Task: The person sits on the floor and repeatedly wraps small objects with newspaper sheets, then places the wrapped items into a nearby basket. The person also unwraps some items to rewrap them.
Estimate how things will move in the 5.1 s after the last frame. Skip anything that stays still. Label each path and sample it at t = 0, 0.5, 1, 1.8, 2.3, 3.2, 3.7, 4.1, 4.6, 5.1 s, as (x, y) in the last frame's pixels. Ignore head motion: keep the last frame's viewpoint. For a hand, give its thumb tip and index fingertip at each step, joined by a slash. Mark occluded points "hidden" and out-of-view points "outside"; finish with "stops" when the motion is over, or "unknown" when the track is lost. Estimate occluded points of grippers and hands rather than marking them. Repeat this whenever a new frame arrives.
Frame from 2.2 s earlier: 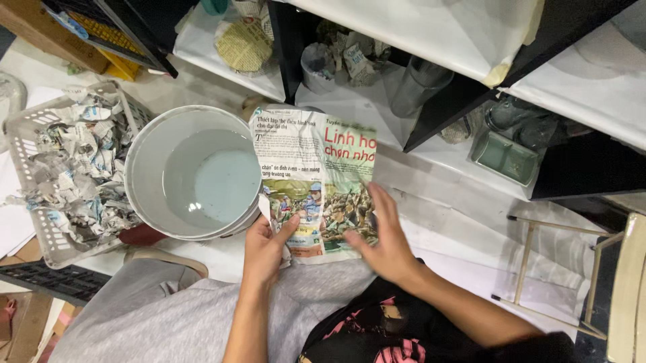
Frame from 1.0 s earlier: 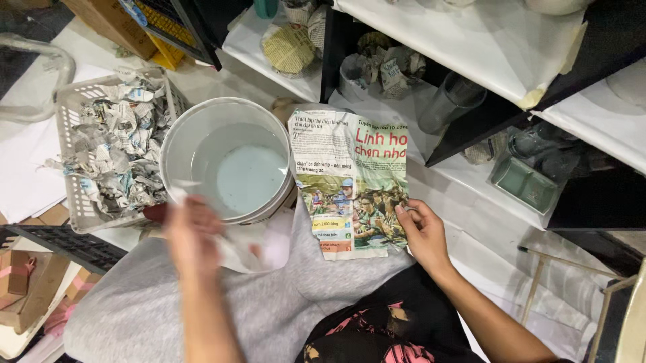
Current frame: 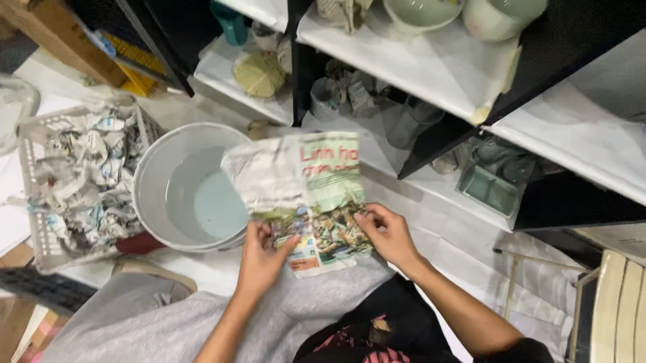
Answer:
newspaper sheet with red headline: (303, 200) (299, 205) (309, 223) (307, 225) (302, 213) (318, 214) (329, 211) (313, 214) (312, 217) (308, 216)
tall clear glass pitcher: (412, 121) (427, 118) (365, 105) (359, 104) stops
small clear drinking glass: hidden hidden hidden hidden (387, 156) (295, 241) (323, 241) (320, 247) stops
left hand: (296, 239)/(273, 229) (281, 247)/(274, 235) (290, 258)/(294, 233) (285, 257)/(292, 233) (296, 257)/(288, 227) (287, 259)/(264, 214) (292, 267)/(293, 237) (313, 260)/(310, 247) (302, 247)/(279, 233) (291, 248)/(292, 233)
right hand: (358, 217)/(359, 212) (395, 133)/(406, 119) (352, 132)/(352, 127) (389, 127)/(405, 111) (381, 168)/(406, 177) (312, 273)/(292, 246) (336, 265)/(321, 226) (335, 266)/(317, 237) (353, 270)/(342, 231) (356, 275)/(374, 206)

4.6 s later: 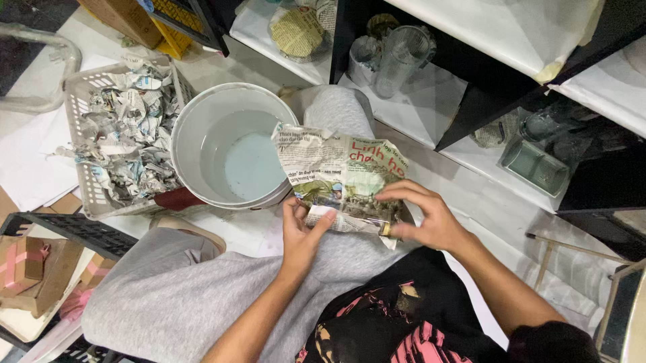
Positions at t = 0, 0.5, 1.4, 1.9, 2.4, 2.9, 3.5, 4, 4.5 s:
newspaper sheet with red headline: (343, 184) (338, 183) (326, 189) (321, 204) (317, 208) (312, 207) (313, 212) (312, 214) (337, 202)
left hand: (331, 214)/(308, 199) (320, 215)/(320, 201) (323, 212)/(301, 188) (315, 208)/(314, 195) (307, 207)/(312, 196) (306, 205)/(310, 196) (303, 206)/(315, 201) (304, 208)/(316, 206) (312, 227)/(310, 203)
right hand: (385, 238)/(375, 199) (388, 243)/(408, 175) (376, 197)/(380, 180) (372, 208)/(368, 196) (394, 240)/(356, 190) (365, 204)/(350, 192) (356, 218)/(346, 204) (338, 233)/(358, 218) (360, 211)/(350, 191)

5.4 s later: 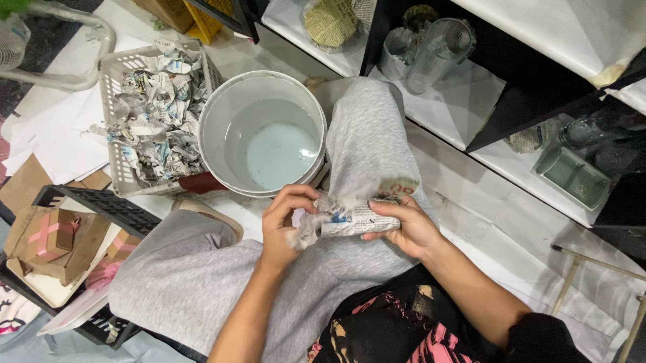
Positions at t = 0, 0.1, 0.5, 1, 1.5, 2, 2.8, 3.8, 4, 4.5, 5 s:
newspaper sheet with red headline: (351, 214) (353, 213) (356, 214) (361, 211) (364, 221) (345, 238) (342, 235) (344, 233) (343, 233) (349, 242) (357, 236)
left hand: (326, 221)/(315, 206) (327, 222)/(319, 206) (324, 233)/(329, 214) (318, 223)/(333, 215) (330, 227)/(316, 207) (346, 249)/(361, 228) (335, 224)/(348, 214) (333, 219)/(348, 211) (340, 225)/(353, 213) (327, 229)/(332, 220) (335, 239)/(342, 223)
right hand: (377, 203)/(363, 194) (381, 203)/(366, 190) (383, 203)/(370, 195) (384, 199)/(370, 191) (383, 196)/(365, 198) (369, 222)/(353, 204) (370, 219)/(358, 216) (355, 258)/(363, 210) (350, 247)/(357, 216) (362, 252)/(363, 225) (369, 237)/(372, 219)

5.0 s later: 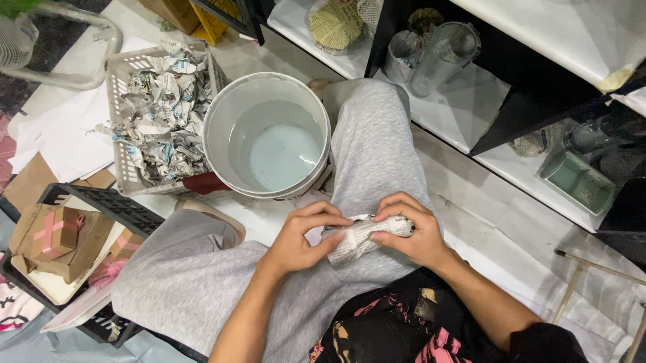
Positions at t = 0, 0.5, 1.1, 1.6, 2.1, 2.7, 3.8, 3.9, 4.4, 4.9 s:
newspaper sheet with red headline: (363, 237) (349, 217) (337, 244) (351, 253) (442, 193) (460, 170) (451, 98) (451, 91) hidden hidden
left hand: (341, 239)/(349, 224) (352, 238)/(338, 208) (356, 259)/(352, 225) (372, 239)/(373, 223) (452, 214)/(450, 186) (465, 181)/(472, 154) (443, 138)/(436, 105) (439, 142)/(433, 112) (453, 134)/(440, 114) (311, 132)/(314, 112)
right hand: (375, 239)/(378, 220) (373, 189)/(365, 188) (344, 213)/(329, 206) (345, 214)/(329, 194) (442, 213)/(469, 172) (466, 166)/(467, 135) (470, 88)/(455, 91) (473, 80)/(463, 82) (497, 64)/(494, 57) (304, 83)/(301, 75)

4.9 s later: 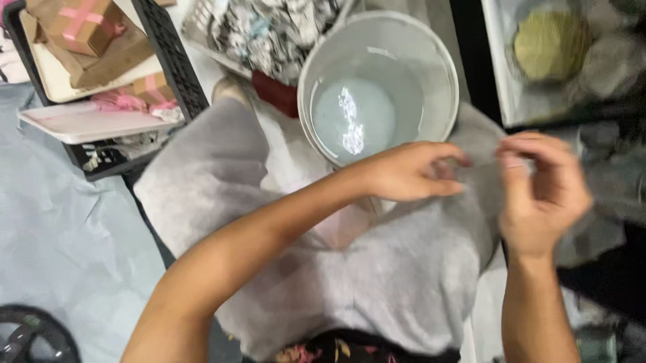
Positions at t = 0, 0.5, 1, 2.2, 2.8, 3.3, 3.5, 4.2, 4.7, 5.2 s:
pile of crumpled newspaper: (278, 30) (278, 30) (278, 55) (286, 67) (283, 60) (292, 67) (294, 78) (286, 78) (285, 80) (274, 70)
left hand: (458, 194)/(467, 169) (326, 200)/(332, 190) (360, 195)/(358, 198) (363, 193)/(355, 194) (313, 151)/(301, 118) (307, 133)/(291, 103) (307, 132)/(293, 104) (316, 129)/(302, 102) stops
right hand: (509, 158)/(516, 150) (329, 54)/(334, 47) (267, 88)/(264, 76) (276, 91)/(247, 85) (288, 58)/(279, 57) (294, 59)/(282, 21) (302, 76)/(291, 41) (279, 74)/(297, 43) (314, 85)/(309, 53) (328, 40)/(329, 23)

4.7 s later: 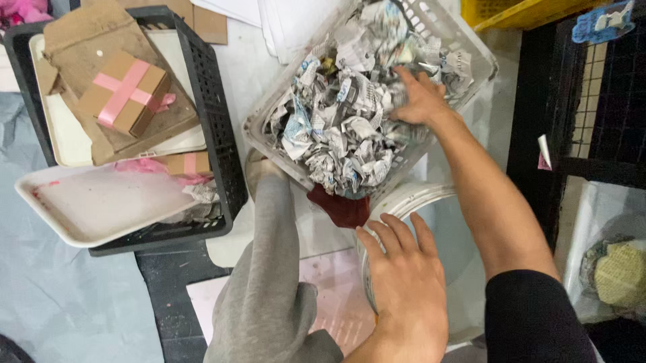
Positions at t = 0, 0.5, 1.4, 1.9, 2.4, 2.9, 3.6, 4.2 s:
pile of crumpled newspaper: (358, 104) (357, 100) (355, 99) (353, 99) (352, 95) (340, 97) stops
left hand: (418, 264)/(407, 205) (417, 267)/(408, 208) (424, 268)/(412, 205) (423, 262)/(411, 204) (422, 270)/(415, 205) (418, 262)/(409, 209) (425, 273)/(409, 217) (417, 271)/(410, 222)
right hand: (390, 118)/(396, 70) (438, 80)/(452, 59) (369, 120)/(371, 103) (357, 130)/(347, 119) (331, 119)/(345, 105) (396, 94)/(403, 92) (377, 93)/(384, 95) (366, 88)/(356, 89)

